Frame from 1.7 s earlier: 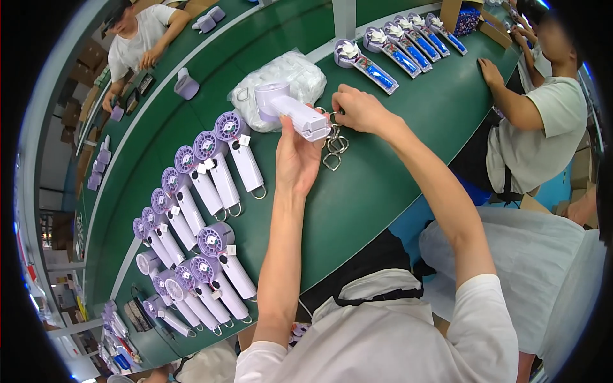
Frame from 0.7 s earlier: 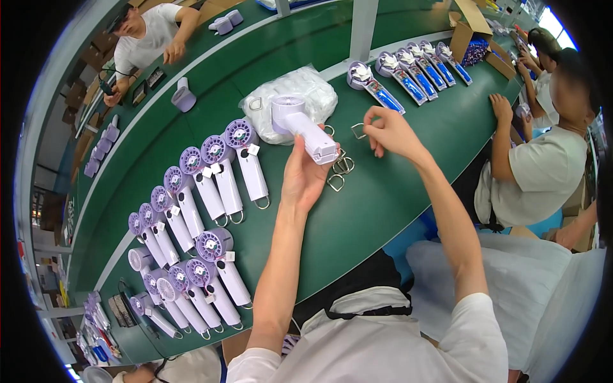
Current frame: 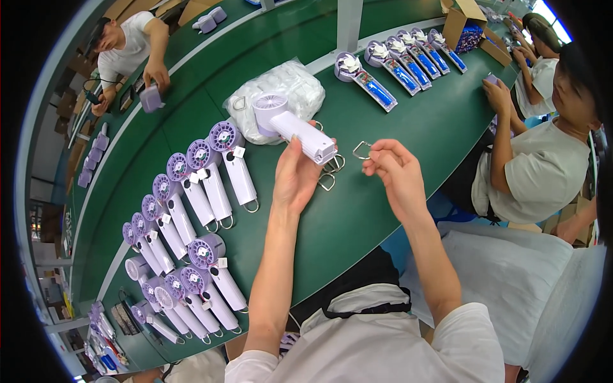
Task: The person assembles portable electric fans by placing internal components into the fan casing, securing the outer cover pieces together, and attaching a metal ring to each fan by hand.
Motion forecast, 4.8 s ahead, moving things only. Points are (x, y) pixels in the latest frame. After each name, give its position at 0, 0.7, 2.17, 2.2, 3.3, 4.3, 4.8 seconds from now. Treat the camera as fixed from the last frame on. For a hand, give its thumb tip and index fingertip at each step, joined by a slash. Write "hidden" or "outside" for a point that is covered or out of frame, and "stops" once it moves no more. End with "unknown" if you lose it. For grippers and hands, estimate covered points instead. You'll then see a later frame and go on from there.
purple handheld fan: (291, 125) (294, 128) (298, 146) (298, 147) (304, 154) (322, 181) (322, 132)
metal D-ring: (362, 150) (342, 161) hidden hidden hidden hidden hidden
left hand: (291, 137)/(312, 125) (303, 139)/(317, 126) (301, 155)/(312, 138) (298, 157)/(312, 138) (289, 156)/(297, 121) (318, 159)/(320, 156) (320, 135)/(293, 114)
right hand: (372, 153)/(369, 150) (356, 159)/(351, 154) (327, 183)/(335, 174) (327, 184)/(335, 174) (317, 190)/(330, 179) (319, 205)/(330, 164) (324, 154)/(342, 119)

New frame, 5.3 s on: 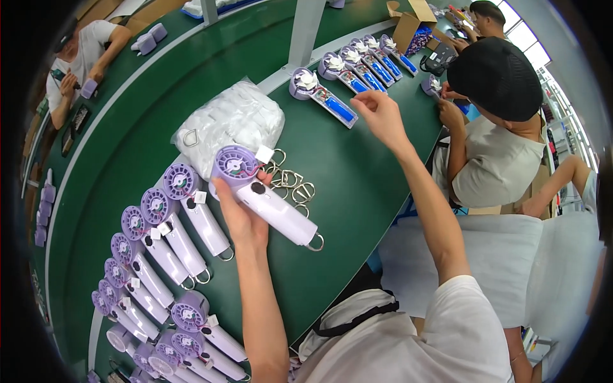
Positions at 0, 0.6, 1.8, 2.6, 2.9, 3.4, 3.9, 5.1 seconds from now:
purple handheld fan: (262, 195) (241, 206) (242, 202) (244, 201) (247, 197) (249, 201) (275, 192) (160, 305)
metal D-ring: (315, 242) (288, 263) (283, 257) (282, 254) (285, 251) (287, 256) (314, 246) hidden
left hand: (210, 180)/(236, 161) (185, 189)/(229, 155) (189, 183)/(235, 162) (190, 182)/(237, 164) (193, 177)/(240, 161) (195, 180)/(238, 164) (222, 168)/(253, 139) (152, 355)/(126, 320)
right hand: (354, 102)/(356, 100) (330, 166)/(348, 177) (337, 112)/(340, 110) (335, 114)/(341, 109) (339, 109)/(345, 102) (316, 180)/(333, 190) (271, 219)/(272, 201) (177, 330)/(159, 294)

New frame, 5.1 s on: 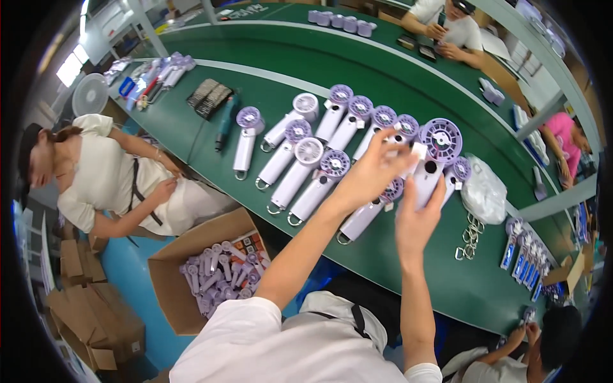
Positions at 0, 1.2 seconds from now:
left hand: (410, 157)/(398, 132) (262, 84)/(250, 79)
right hand: (409, 179)/(431, 167) (459, 275)/(461, 277)

